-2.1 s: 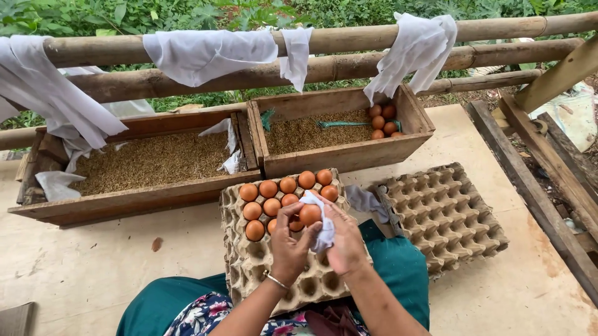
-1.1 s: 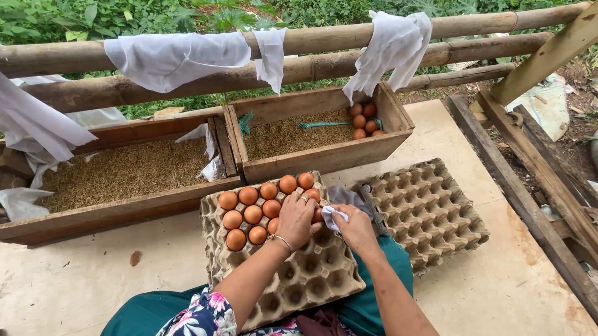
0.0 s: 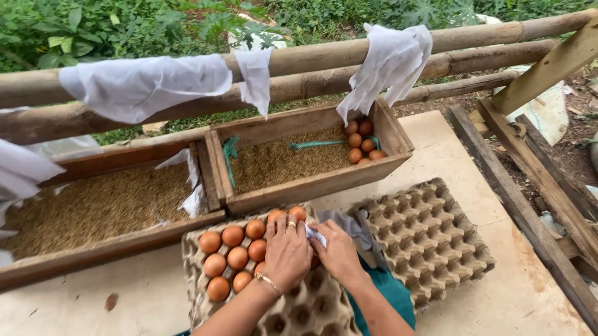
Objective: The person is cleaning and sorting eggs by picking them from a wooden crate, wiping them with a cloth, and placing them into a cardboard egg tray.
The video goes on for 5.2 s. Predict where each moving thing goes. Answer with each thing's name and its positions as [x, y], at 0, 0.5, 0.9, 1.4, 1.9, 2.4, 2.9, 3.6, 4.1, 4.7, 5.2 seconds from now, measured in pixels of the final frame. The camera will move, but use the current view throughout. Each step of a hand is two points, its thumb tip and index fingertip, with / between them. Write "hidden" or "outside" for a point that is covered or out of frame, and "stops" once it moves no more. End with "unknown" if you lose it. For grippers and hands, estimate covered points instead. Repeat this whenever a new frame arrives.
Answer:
white wiping cloth: [317, 235] [374, 132] [370, 132] [373, 133] [284, 215] [278, 266] [239, 307] outside outside [251, 322] [251, 327]
brown egg: [355, 155] [355, 155] [352, 149] [347, 140] [321, 190] [267, 295] hidden hidden outside outside outside
left hand: [308, 239]/[300, 225] [354, 167]/[353, 158] [360, 162]/[353, 159] [351, 134]/[341, 139] [292, 231]/[272, 199] [284, 296]/[268, 271] [253, 327]/[242, 300] outside/[243, 334] outside/[224, 335] outside/[218, 317] outside/[222, 315]
right hand: [313, 241]/[310, 228] [375, 131]/[378, 127] [372, 133]/[375, 128] [372, 132]/[377, 130] [285, 228]/[278, 215] [284, 286]/[278, 260] [234, 330]/[227, 306] outside [266, 327]/[253, 325] [254, 326]/[247, 315] [256, 331]/[245, 320]

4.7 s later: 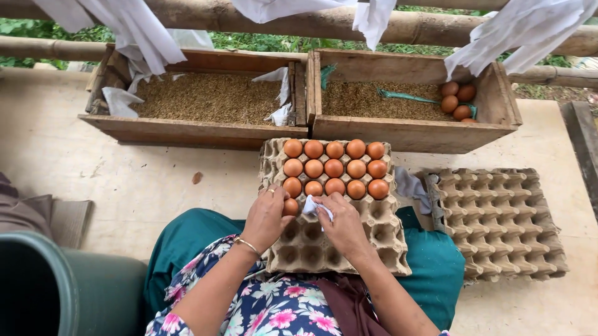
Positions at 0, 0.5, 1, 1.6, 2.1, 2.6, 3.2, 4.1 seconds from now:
white wiping cloth: [315, 208] [315, 211] [314, 211] [326, 206] [423, 126] [458, 115] [454, 101] [349, 102]
brown egg: [290, 207] [289, 210] [288, 209] [300, 196] hidden hidden hidden [287, 208]
brown egg: [449, 104] [449, 104] [449, 104] [449, 104] [449, 104] [449, 104] [433, 101] [343, 108]
left hand: [293, 222]/[287, 199] [289, 221]/[289, 200] [289, 219]/[286, 202] [292, 212]/[288, 192] [408, 121]/[405, 118] [456, 121]/[442, 125] [437, 111]/[426, 116] [353, 114]/[340, 94]
right hand: [317, 211]/[312, 203] [318, 215]/[311, 205] [317, 215]/[309, 206] [336, 217]/[330, 199] [422, 134]/[419, 119] [464, 112]/[465, 114] [461, 100]/[460, 96] [358, 92]/[352, 88]

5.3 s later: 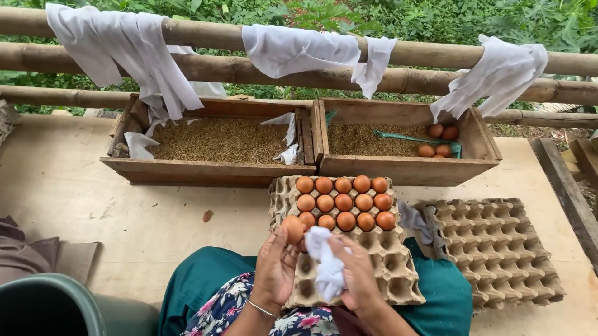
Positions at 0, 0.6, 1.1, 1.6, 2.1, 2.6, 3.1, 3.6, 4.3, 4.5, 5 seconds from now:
white wiping cloth: [324, 261] [323, 255] [323, 265] [322, 291] [325, 244] [336, 246] [368, 222] [351, 245] [340, 249] [329, 252] [362, 233]
brown egg: [292, 229] [319, 259] [315, 250] [312, 240] [322, 252] [325, 253] [327, 275] [335, 271] [335, 261] [335, 258] [336, 251]
left hand: [282, 230]/[294, 223] [326, 267]/[322, 245] [327, 271]/[301, 234] [323, 255]/[308, 229] [335, 265]/[305, 230] [336, 266]/[326, 237] [326, 257]/[334, 263] [338, 245]/[342, 263] [343, 273]/[317, 217] [330, 266]/[314, 216] [348, 265]/[323, 226]
right hand: [331, 241]/[322, 237] [324, 237]/[310, 239] [324, 242]/[311, 232] [325, 261]/[315, 255] [328, 241]/[315, 229] [334, 246]/[324, 231] [377, 229]/[388, 210] [350, 266]/[357, 222] [350, 244]/[332, 234] [326, 269]/[318, 253] [360, 237]/[364, 226]

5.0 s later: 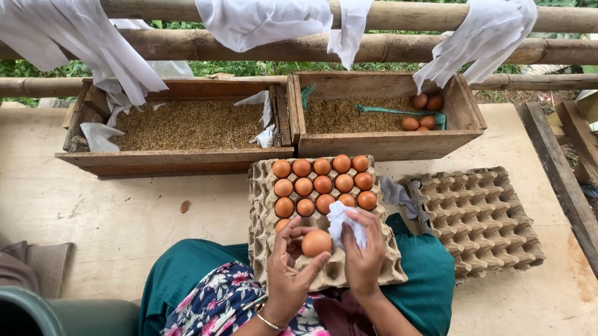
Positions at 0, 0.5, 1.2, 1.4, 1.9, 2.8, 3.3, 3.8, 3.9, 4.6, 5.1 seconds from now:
white wiping cloth: [344, 222] [325, 231] [336, 233] [315, 238] [320, 226] [344, 238] [346, 235] [379, 192] [408, 146] [400, 125] [405, 114]
brown egg: [316, 244] [316, 245] [316, 233] [311, 225] [300, 207] [309, 228] [309, 226] [305, 231] stops
brown egg: [409, 123] [409, 123] [409, 123] [409, 123] [409, 123] [409, 123] [409, 123] [409, 123] [409, 123] [384, 113] [366, 105]
left hand: [330, 257]/[302, 219] [332, 261]/[295, 221] [328, 251]/[312, 224] [320, 254]/[312, 221] [313, 220]/[300, 192] [308, 240]/[305, 218] [309, 232]/[309, 217] [354, 183]/[347, 178] [379, 148]/[375, 141] [391, 131]/[385, 129] [369, 101]/[367, 107]
right hand: [342, 227]/[345, 215] [326, 239]/[317, 224] [329, 242]/[329, 219] [303, 269]/[300, 241] [312, 211]/[310, 207] [344, 233]/[340, 223] [346, 235]/[343, 223] [384, 190]/[380, 173] [409, 140]/[411, 136] [397, 129]/[402, 121] [403, 111]/[405, 101]

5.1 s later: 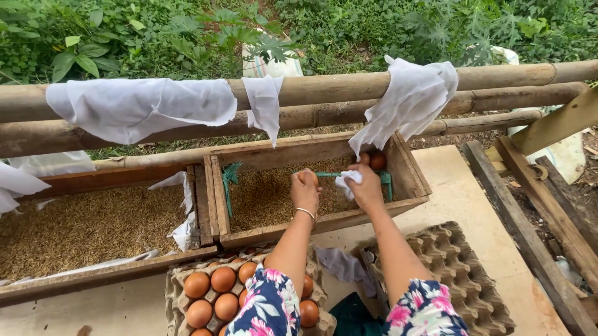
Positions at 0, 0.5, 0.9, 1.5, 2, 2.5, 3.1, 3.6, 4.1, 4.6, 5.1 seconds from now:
white wiping cloth: [349, 182] [339, 213] outside outside outside outside outside outside outside outside outside
brown egg: [304, 176] [276, 231] [255, 300] outside outside hidden hidden outside outside outside outside
left hand: [307, 170]/[308, 175] [296, 237]/[284, 206] outside outside outside outside outside outside outside outside outside
right hand: [346, 180]/[347, 167] [339, 205]/[345, 197] outside outside outside outside outside outside outside outside outside

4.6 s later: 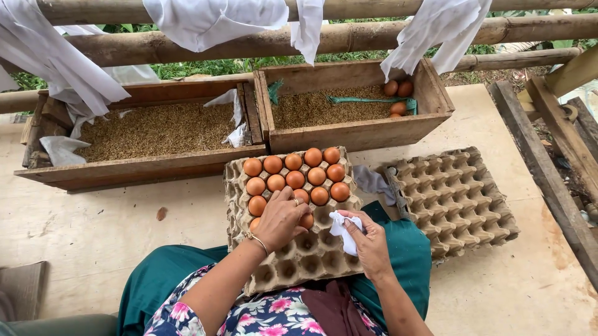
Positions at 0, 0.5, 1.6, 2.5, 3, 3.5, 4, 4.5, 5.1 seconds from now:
white wiping cloth: [345, 230] [342, 230] [332, 234] [331, 231] [323, 225] [351, 201] [345, 198] [339, 173] [332, 154]
left hand: [302, 229]/[305, 212] [307, 232]/[307, 211] [287, 231]/[278, 213] [282, 204]/[279, 195] [297, 222]/[295, 212] [319, 213]/[312, 195] [323, 201]/[323, 194] [322, 179]/[317, 172] [316, 162]/[314, 152]
right hand: [345, 224]/[339, 214] [341, 225]/[334, 216] [329, 236]/[324, 223] [329, 238]/[323, 222] [322, 229]/[316, 209] [346, 203]/[350, 194] [347, 204]/[339, 191] [334, 177]/[340, 170] [330, 158]/[329, 150]

